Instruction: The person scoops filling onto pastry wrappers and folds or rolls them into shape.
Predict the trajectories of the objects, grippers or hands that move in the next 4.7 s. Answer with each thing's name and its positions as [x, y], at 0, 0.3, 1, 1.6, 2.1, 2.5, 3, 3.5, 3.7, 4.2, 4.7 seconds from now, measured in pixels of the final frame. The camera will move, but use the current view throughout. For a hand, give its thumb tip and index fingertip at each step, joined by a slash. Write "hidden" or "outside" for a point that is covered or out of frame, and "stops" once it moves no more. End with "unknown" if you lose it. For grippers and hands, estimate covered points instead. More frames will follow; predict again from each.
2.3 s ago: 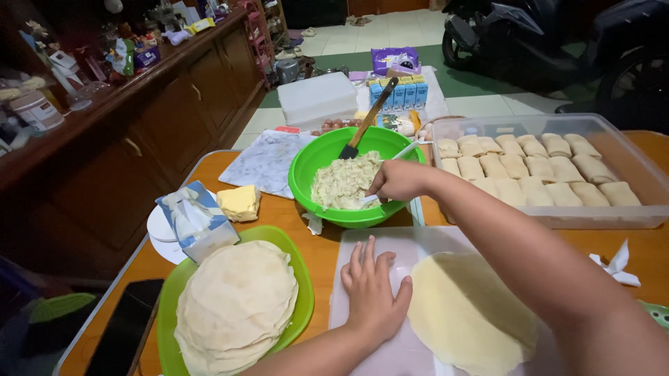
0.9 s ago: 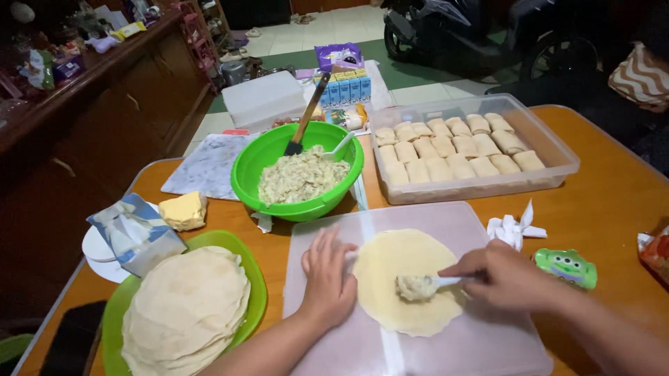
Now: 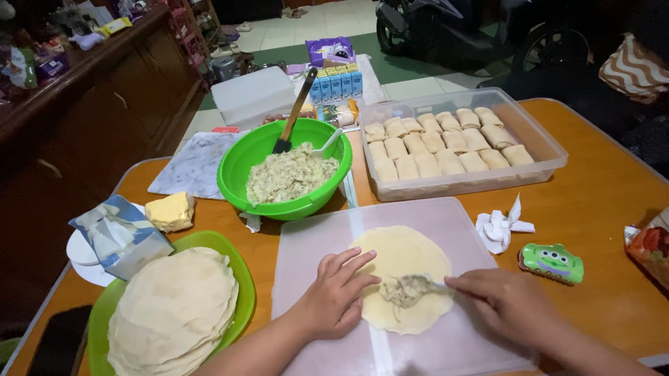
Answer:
spoon with pale blue handle: [431, 286] [425, 286] [312, 163] [321, 166] [328, 168] stops
pastry wrapper: [402, 278] [402, 278] [402, 278] [402, 278] [389, 270] [398, 270] [398, 267] [393, 261] stops
left hand: [356, 301]/[376, 279] [354, 297]/[372, 275] [345, 293]/[361, 272] [345, 294]/[360, 274] [376, 332]/[379, 316] [380, 340]/[398, 333] [377, 322]/[388, 317] [380, 288]/[383, 284] [377, 286]/[387, 278] [370, 285]/[381, 271] [353, 290]/[358, 276]
right hand: [465, 298]/[445, 278] [456, 293]/[438, 276] [330, 150]/[320, 153] [311, 170]/[310, 169] [416, 321]/[413, 309] [437, 341]/[420, 330] [435, 318]/[421, 314] [424, 269]/[415, 270] [420, 275]/[412, 273] [431, 283]/[401, 258] [405, 330]/[390, 277]

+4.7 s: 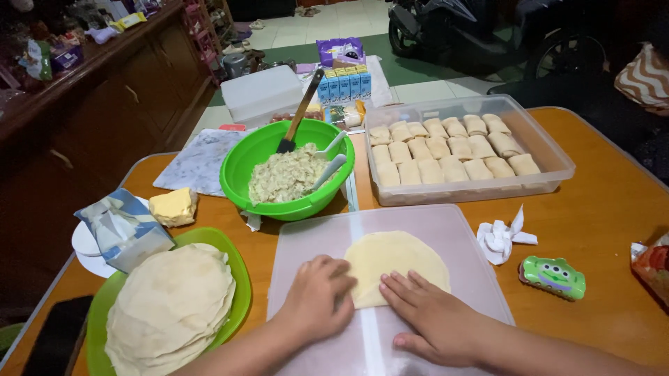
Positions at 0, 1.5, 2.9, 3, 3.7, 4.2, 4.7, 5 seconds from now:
pastry wrapper: [393, 267] [407, 264] [419, 283] [418, 284] [407, 282] [396, 270] [397, 266] [396, 264]
left hand: [346, 298]/[351, 283] [376, 240]/[376, 233] [435, 262]/[449, 261] [433, 263]/[446, 262] [417, 257]/[423, 256] [387, 258]/[396, 256] [376, 264]/[386, 264] [369, 260]/[384, 264]
right hand: [396, 341]/[384, 286] [399, 300]/[395, 293] [444, 304]/[468, 300] [445, 306]/[462, 300] [427, 294]/[440, 285] [407, 298]/[404, 272] [404, 311]/[389, 293] [402, 305]/[396, 287]

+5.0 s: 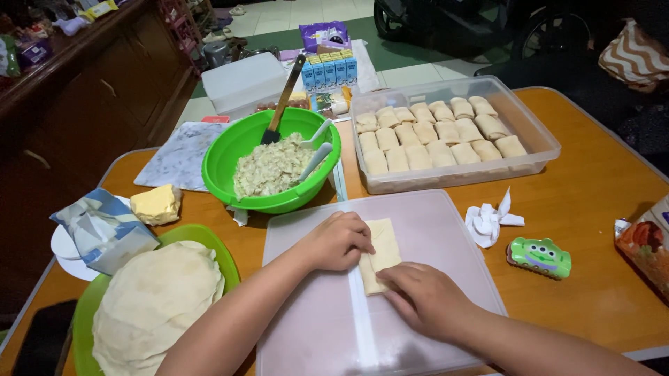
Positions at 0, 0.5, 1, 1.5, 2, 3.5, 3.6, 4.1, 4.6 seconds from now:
left hand: [355, 252]/[370, 255] [362, 247]/[372, 234] [386, 234]/[387, 226] [384, 227]/[385, 222] [386, 226]/[386, 223] [373, 304]/[377, 289] [372, 301]/[378, 286] [369, 267]/[374, 254] [361, 253]/[363, 250]
right hand: [388, 295]/[381, 278] [400, 296]/[388, 275] [411, 303]/[392, 283] [408, 304]/[398, 286] [399, 302]/[393, 287] [397, 302]/[385, 278] [397, 299]/[384, 278] [392, 265]/[383, 256] [384, 245]/[375, 231]

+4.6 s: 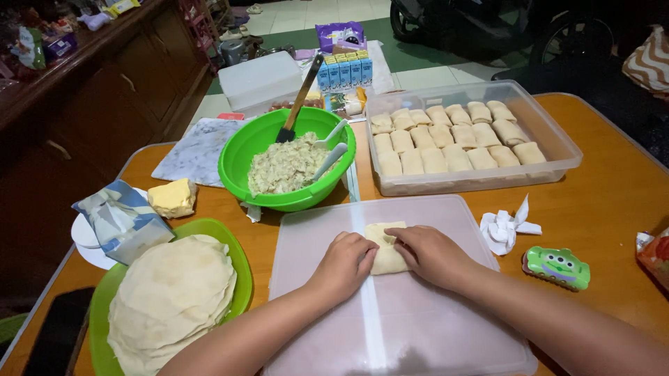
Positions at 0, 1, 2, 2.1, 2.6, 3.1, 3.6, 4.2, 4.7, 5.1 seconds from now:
pastry wrapper: [386, 250] [386, 244] [386, 236] [386, 236] [387, 232] [383, 235] [385, 223] [386, 222] [388, 224] [388, 249]
left hand: [374, 253]/[375, 251] [375, 281]/[384, 259] [370, 237]/[367, 231] [369, 232]/[365, 228] [367, 224]/[368, 220] [374, 253]/[379, 223] [373, 219]/[376, 206] [380, 237]/[382, 216] [378, 240]/[382, 218] [384, 235]/[387, 234]
right hand: [397, 247]/[388, 232] [406, 277]/[391, 254] [405, 230]/[400, 225] [403, 227]/[399, 224] [400, 222]/[396, 219] [397, 251]/[386, 225] [393, 217]/[383, 210] [392, 237]/[380, 221] [394, 233]/[384, 238] [391, 247]/[371, 238]

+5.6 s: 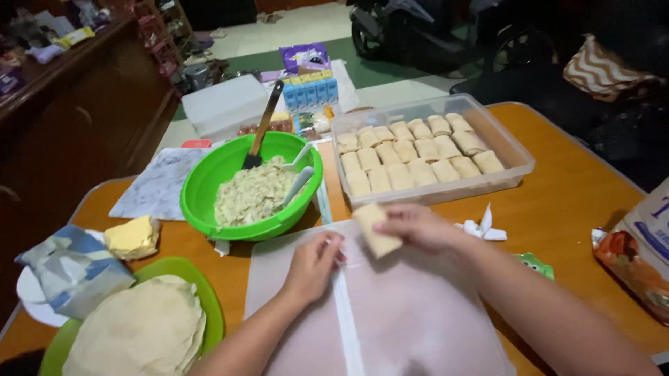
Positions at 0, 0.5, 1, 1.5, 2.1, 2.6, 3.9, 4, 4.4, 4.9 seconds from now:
pastry wrapper: [376, 230] [442, 155] [439, 165] [441, 181] [441, 181] hidden hidden hidden hidden hidden
left hand: [338, 242]/[343, 244] [360, 266]/[361, 259] [360, 264]/[360, 258] [355, 265]/[354, 259] [183, 325]/[191, 306] outside outside/[86, 375] outside outside outside
right hand: [378, 224]/[371, 223] [440, 154]/[448, 144] [434, 167]/[445, 160] [450, 144]/[456, 145] [257, 288]/[250, 279] outside/[128, 374] outside/[119, 365] outside/[110, 373] outside outside/[106, 373]

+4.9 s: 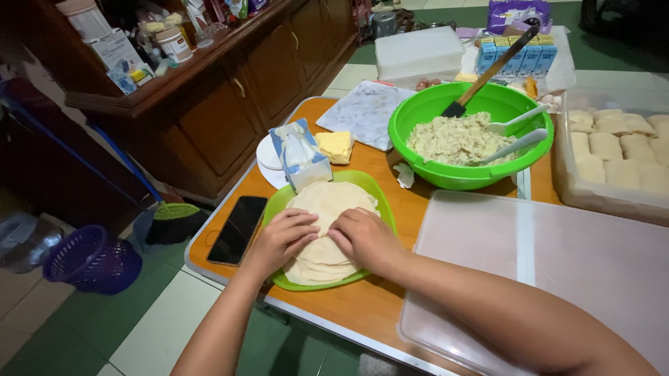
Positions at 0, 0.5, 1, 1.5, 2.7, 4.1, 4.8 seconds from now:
pastry wrapper: [329, 213] [332, 208] [331, 203] [330, 205] [326, 201] [373, 174] [418, 168]
left hand: [314, 238]/[316, 226] [322, 230]/[321, 217] [322, 222]/[323, 214] [312, 230]/[314, 216] [311, 198]/[309, 196] [392, 121]/[380, 131] [465, 102]/[430, 118]
right hand: [330, 235]/[335, 231] [335, 228]/[339, 227] [325, 240]/[336, 215] [334, 228]/[335, 221] [335, 207]/[338, 211] [400, 159]/[392, 160] [460, 165]/[457, 159]

